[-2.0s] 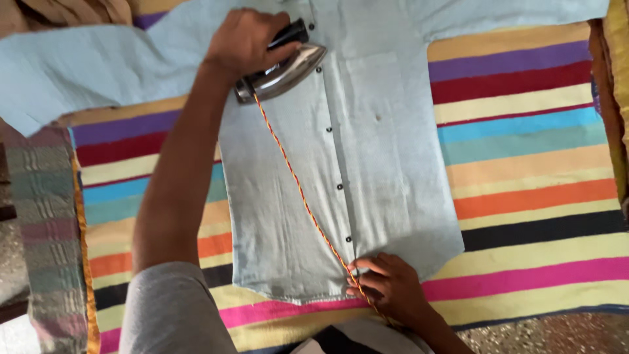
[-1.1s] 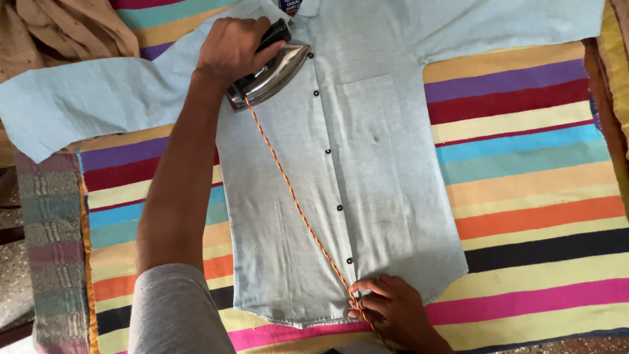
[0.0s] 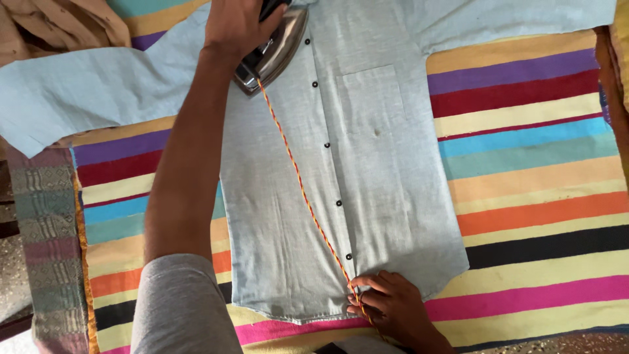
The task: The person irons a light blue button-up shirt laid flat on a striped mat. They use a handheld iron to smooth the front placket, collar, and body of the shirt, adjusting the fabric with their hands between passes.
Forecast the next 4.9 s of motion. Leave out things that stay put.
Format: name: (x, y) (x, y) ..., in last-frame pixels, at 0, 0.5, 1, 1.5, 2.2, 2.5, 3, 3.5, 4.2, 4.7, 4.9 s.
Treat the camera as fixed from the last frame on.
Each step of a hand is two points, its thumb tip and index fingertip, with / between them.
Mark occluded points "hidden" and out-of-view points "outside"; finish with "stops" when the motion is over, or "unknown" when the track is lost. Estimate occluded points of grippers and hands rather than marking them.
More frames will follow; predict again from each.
steel clothes iron with black handle: hidden hidden (273, 50) (253, 85) (232, 80) (245, 58) (253, 60) (234, 36) (259, 43) (250, 26) (253, 41)
right hand: (348, 309)/(358, 302) (351, 309)/(360, 303) (351, 309)/(360, 303) (352, 311)/(363, 306) (356, 309)/(365, 303) (358, 309)/(364, 302) (370, 295)/(365, 289) (383, 240)/(379, 230) (236, 22)/outside (219, 0)/outside (223, 22)/outside

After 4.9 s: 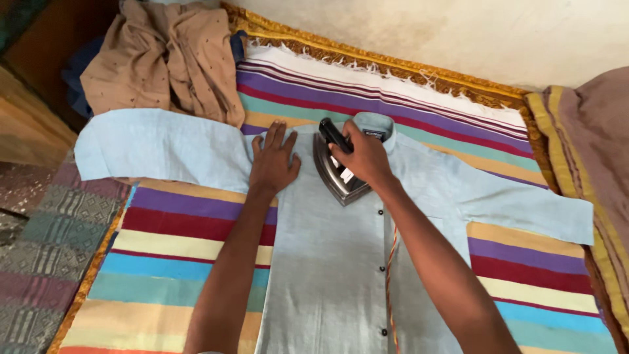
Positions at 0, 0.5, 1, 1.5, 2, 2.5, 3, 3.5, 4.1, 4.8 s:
steel clothes iron with black handle: (340, 166) (331, 163) (324, 158) (329, 158) (348, 153) (360, 178) (355, 196) (352, 210) (352, 236) hidden
left hand: (295, 156)/(293, 133) (288, 152)/(293, 132) (284, 153)/(292, 131) (294, 153)/(299, 133) (310, 155)/(301, 130) (314, 165)/(304, 142) (316, 189)/(315, 166) outside outside outside
right hand: (330, 147)/(346, 137) (319, 142)/(336, 131) (310, 136)/(327, 129) (319, 133)/(335, 126) (341, 129)/(357, 119) (356, 152)/(375, 145) (350, 170)/(366, 171) (349, 185)/(366, 189) (349, 211)/(366, 215) unknown

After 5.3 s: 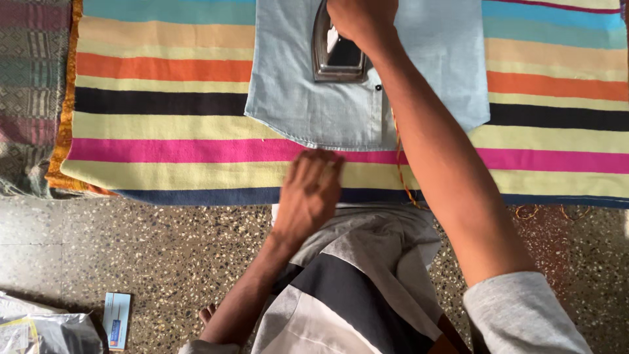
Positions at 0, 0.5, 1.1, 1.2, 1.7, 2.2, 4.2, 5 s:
steel clothes iron with black handle: hidden (333, 74) (329, 88) (325, 89) (271, 92) (220, 56) hidden (331, 43)
left hand: (332, 175)/(339, 154) (278, 130)/(270, 103) (263, 123)/(255, 99) (258, 121)/(251, 100) (215, 126)/(213, 105) (193, 137)/(191, 123) (255, 109)/(243, 103) (292, 22)/outside

